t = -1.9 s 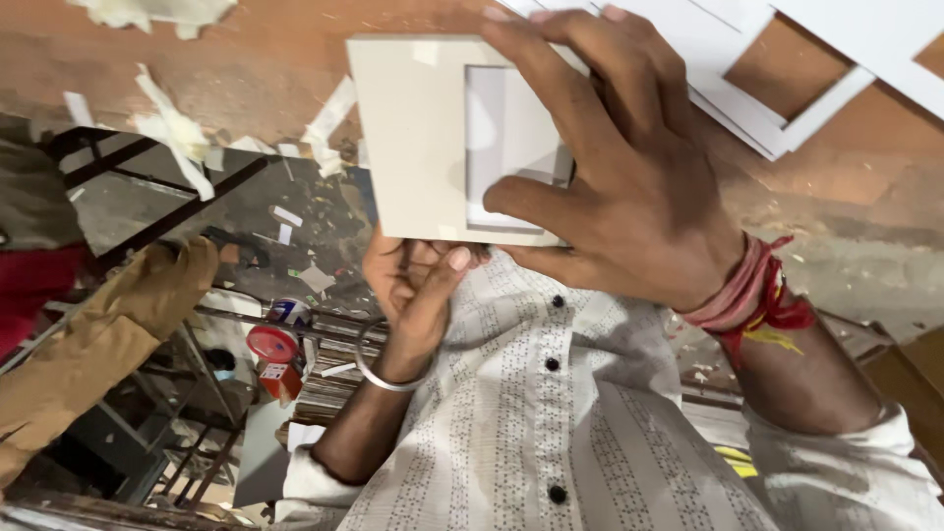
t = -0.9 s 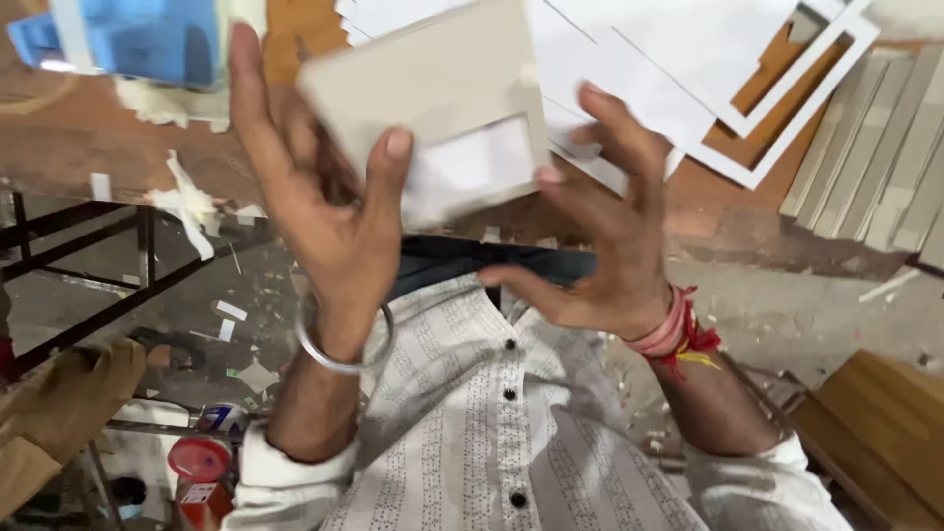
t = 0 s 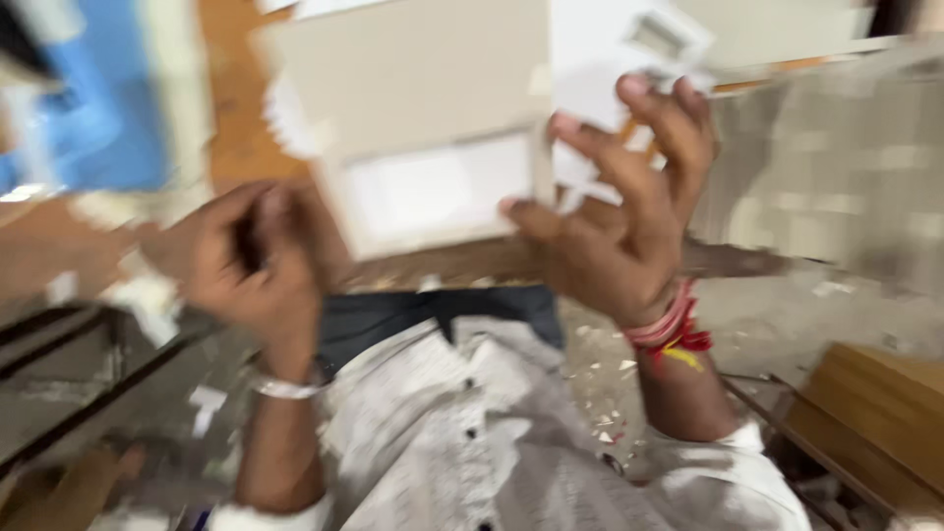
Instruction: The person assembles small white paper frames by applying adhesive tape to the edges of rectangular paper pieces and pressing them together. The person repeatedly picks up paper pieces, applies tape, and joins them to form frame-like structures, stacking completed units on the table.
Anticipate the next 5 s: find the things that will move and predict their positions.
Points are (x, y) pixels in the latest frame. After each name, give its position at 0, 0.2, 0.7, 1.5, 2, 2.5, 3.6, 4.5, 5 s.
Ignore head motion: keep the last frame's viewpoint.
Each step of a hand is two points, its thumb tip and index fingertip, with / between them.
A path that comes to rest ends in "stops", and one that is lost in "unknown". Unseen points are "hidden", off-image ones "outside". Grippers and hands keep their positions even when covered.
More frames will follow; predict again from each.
folded cardboard box with window: (416, 125) (676, 127) outside outside stops
left hand: (265, 183)/(259, 186) (252, 172)/(245, 174) (264, 166)/(255, 166) (299, 263)/(286, 257) (344, 353)/(187, 353) (333, 344)/(150, 376) (225, 401)/(205, 385) (234, 324)/(280, 266) (260, 322)/(307, 270)
right hand: (495, 216)/(522, 215) (745, 222)/(791, 238) outside (920, 292)/outside (641, 487)/outside (510, 425)/(516, 451) (508, 378)/(508, 379) (436, 343)/(361, 352) (455, 333)/(380, 338)

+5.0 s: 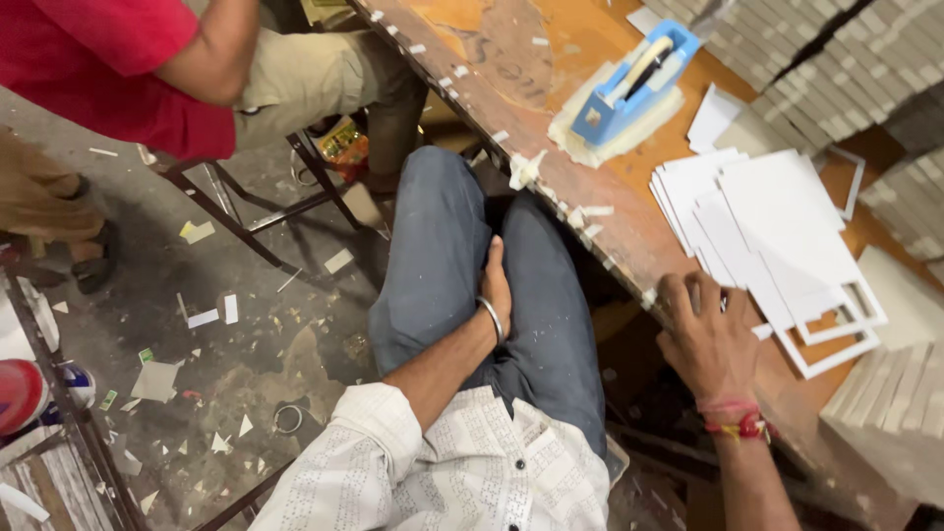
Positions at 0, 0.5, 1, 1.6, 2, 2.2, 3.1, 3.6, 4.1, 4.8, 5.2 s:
white die-cut card sheet with window: (789, 236) (789, 236) (789, 236) (789, 236) (789, 236) (778, 247) (693, 268) (678, 272) (686, 282) (797, 252) (750, 311)
pile of white die-cut sheets: (730, 243) (730, 243) (730, 243) (730, 243) (730, 243) (730, 243) (779, 179) (798, 160) (844, 145) stops
left hand: (495, 241)/(517, 255) (549, 270)/(548, 298) (577, 284)/(567, 296) (597, 320)/(598, 316) (631, 274)/(624, 273) (654, 251)/(645, 251) (701, 200)/(700, 176) (721, 199)/(716, 164) (712, 260)/(726, 260) (743, 185)/(794, 172) (759, 274)/(780, 265)
right hand: (668, 332)/(665, 285) (660, 316)/(655, 274) (634, 286)/(638, 268) (633, 301)/(635, 280) (780, 279)/(864, 261) (763, 277)/(854, 264) (713, 298)/(753, 270) (722, 295)/(748, 282) (801, 313)/(838, 304) (783, 304)/(893, 305) (750, 317)/(843, 307)

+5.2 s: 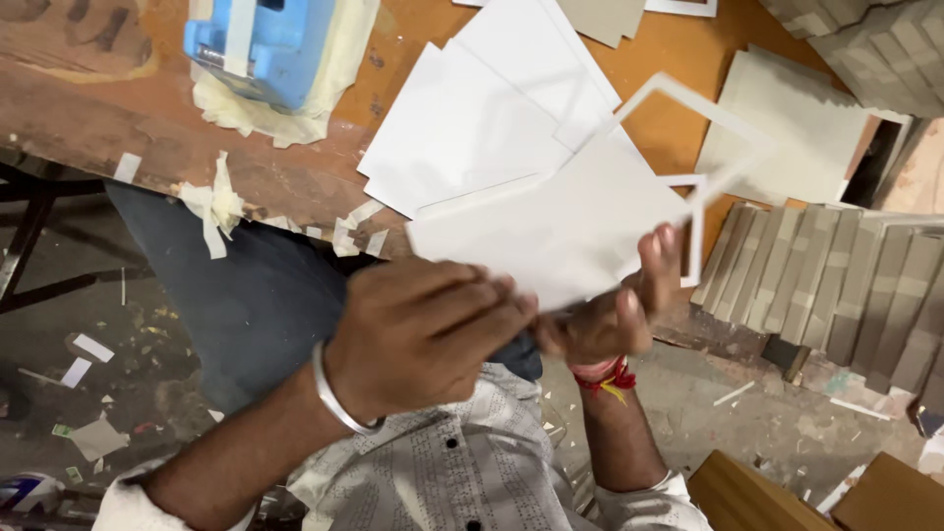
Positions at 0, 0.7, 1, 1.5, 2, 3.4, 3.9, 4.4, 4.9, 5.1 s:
white die-cut card sheet with window: (568, 221) (552, 153) (479, 114) (480, 104) (480, 104) (580, 157) (578, 136) (584, 171) (611, 156) (606, 141)
left hand: (504, 306)/(518, 293) (516, 313)/(505, 278) (471, 278)/(496, 261) (446, 274)/(460, 240) (442, 323)/(459, 291) (501, 324)/(487, 309) (503, 248)/(513, 256) (499, 271)/(501, 269) (188, 86)/(138, 65) (217, 21)/(204, 22)
right hand: (538, 310)/(616, 283) (524, 222)/(510, 166) (508, 180)/(500, 142) (528, 184)/(509, 177) (527, 217)/(505, 210) (563, 276)/(605, 256) (520, 287)/(540, 205) (488, 299)/(509, 243) (501, 302)/(524, 269) (504, 299)/(528, 258)

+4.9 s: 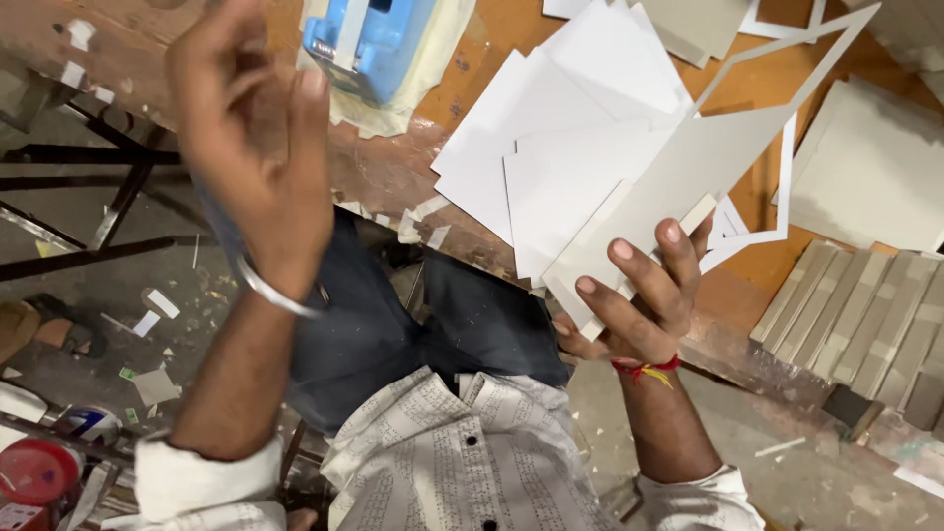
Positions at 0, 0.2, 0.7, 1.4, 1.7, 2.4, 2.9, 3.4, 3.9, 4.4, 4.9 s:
white die-cut card sheet with window: (679, 192) (675, 177) (661, 193) (661, 190) (658, 198) (692, 184) (678, 161) (641, 155) (637, 148) (629, 148) (622, 155)
small piece of masking tape: hidden (354, 8) (227, 16) (200, 1) outside (551, 216) (595, 213) (486, 134) (478, 116) (468, 120) (506, 162)
small piece of masking tape: hidden hidden hidden hidden (332, 72) hidden hidden (554, 197) (555, 189) (552, 198) (584, 283)
left hand: (320, 80)/(283, 57) (357, 27)/(343, 26) (277, 57)/(237, 30) (301, 40)/outside (318, 102)/(161, 14) (551, 298)/(529, 221) (574, 266)/(571, 194) (531, 252)/(474, 132) (543, 258)/(462, 125) (536, 258)/(448, 120) (571, 288)/(488, 164)
right hand: (558, 317)/(586, 289) (562, 315)/(591, 279) (551, 314)/(578, 284) (544, 319)/(566, 288) (541, 322)/(563, 289) (601, 296)/(611, 268) (602, 252)/(582, 257) (542, 260)/(577, 252) (534, 267)/(576, 257) (535, 268)/(570, 260) (540, 281)/(570, 264)

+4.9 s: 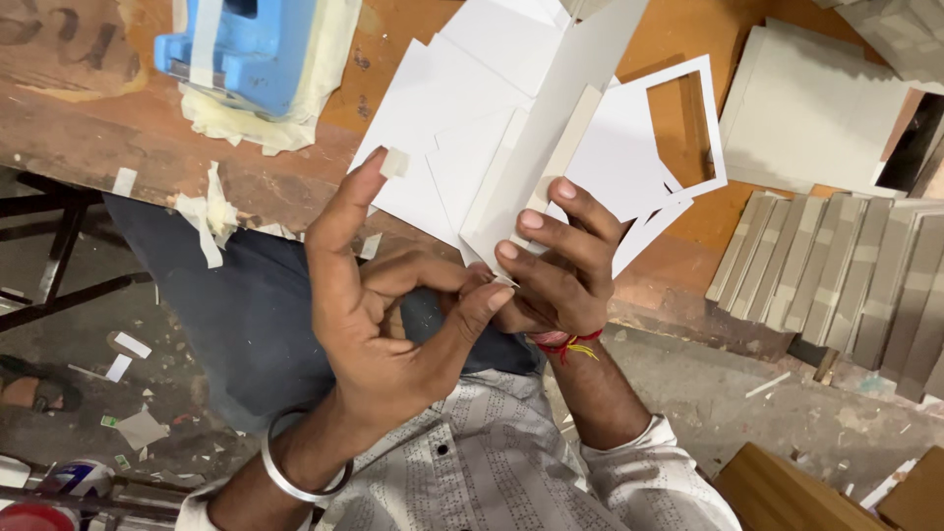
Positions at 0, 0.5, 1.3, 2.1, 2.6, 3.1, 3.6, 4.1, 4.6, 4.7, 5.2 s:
white die-cut card sheet with window: (558, 118) (561, 132) (556, 145) (533, 126) (452, 100) (447, 99) (443, 99) (458, 96) (496, 85) (497, 85) (591, 203)
small piece of masking tape: (394, 162) (459, 169) (471, 180) (479, 156) (405, 137) (421, 133) (425, 145) (370, 164) (372, 138) (372, 134) (471, 178)
small piece of masking tape: (504, 282) (519, 268) (531, 248) hidden hidden hidden hidden hidden hidden hidden hidden
left hand: (496, 285)/(370, 169) (514, 274)/(429, 169) (497, 256)/(449, 172) (494, 239)/(444, 156) (469, 216)/(362, 151) (481, 220)/(382, 155) (474, 224)/(376, 166) (459, 228)/(365, 166) (473, 221)/(357, 151) (475, 217)/(357, 146) (521, 303)/(442, 185)
right hand: (473, 276)/(501, 254) (487, 282)/(531, 258) (507, 288)/(534, 255) (509, 254)/(542, 246) (506, 386)/(517, 364) (540, 458)/(566, 461) (423, 427)/(462, 429) (571, 338)/(581, 343) (574, 332)/(560, 329) (541, 337)/(517, 334) (576, 376)/(547, 344)

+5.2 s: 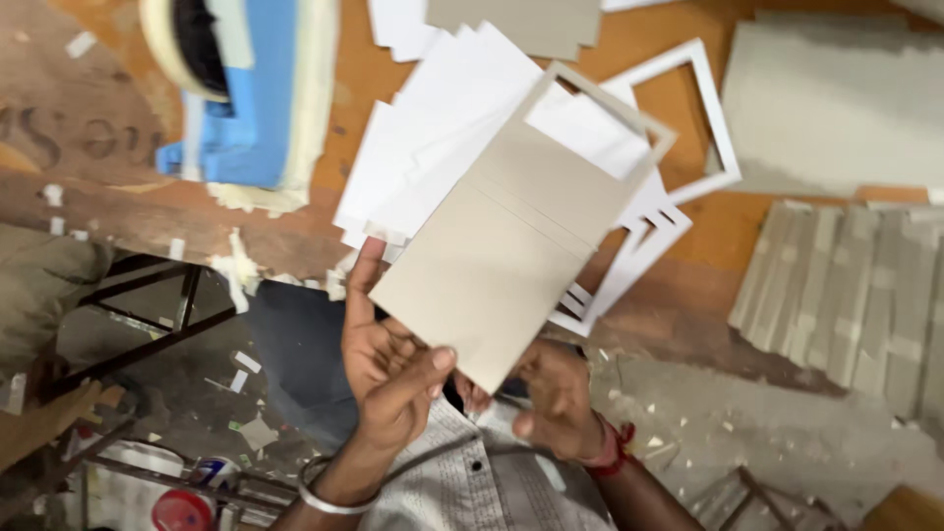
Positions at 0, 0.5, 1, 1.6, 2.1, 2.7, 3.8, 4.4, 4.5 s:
white die-cut card sheet with window: (509, 236) (480, 215) (423, 204) (416, 192) (445, 203) (416, 232) (427, 234) (449, 242) (463, 255)
small piece of masking tape: (383, 233) (318, 353) (262, 308) (261, 297) (375, 371) (383, 332) hidden hidden hidden
left hand: (439, 343)/(367, 240) (426, 361)/(299, 339) (376, 333)/(227, 306) (368, 346)/(242, 303) (387, 368)/(329, 295) (387, 335)/(304, 267) (365, 294)/(330, 283) (356, 310)/(345, 295) (365, 317)/(354, 302)
right hand: (506, 408)/(484, 376) (471, 356)/(476, 356) (414, 301)/(422, 322) (427, 316)/(453, 281) (432, 320)/(458, 282) (439, 316)/(453, 285) (435, 281)/(433, 245) (535, 268)/(585, 189) (534, 259)/(584, 183)

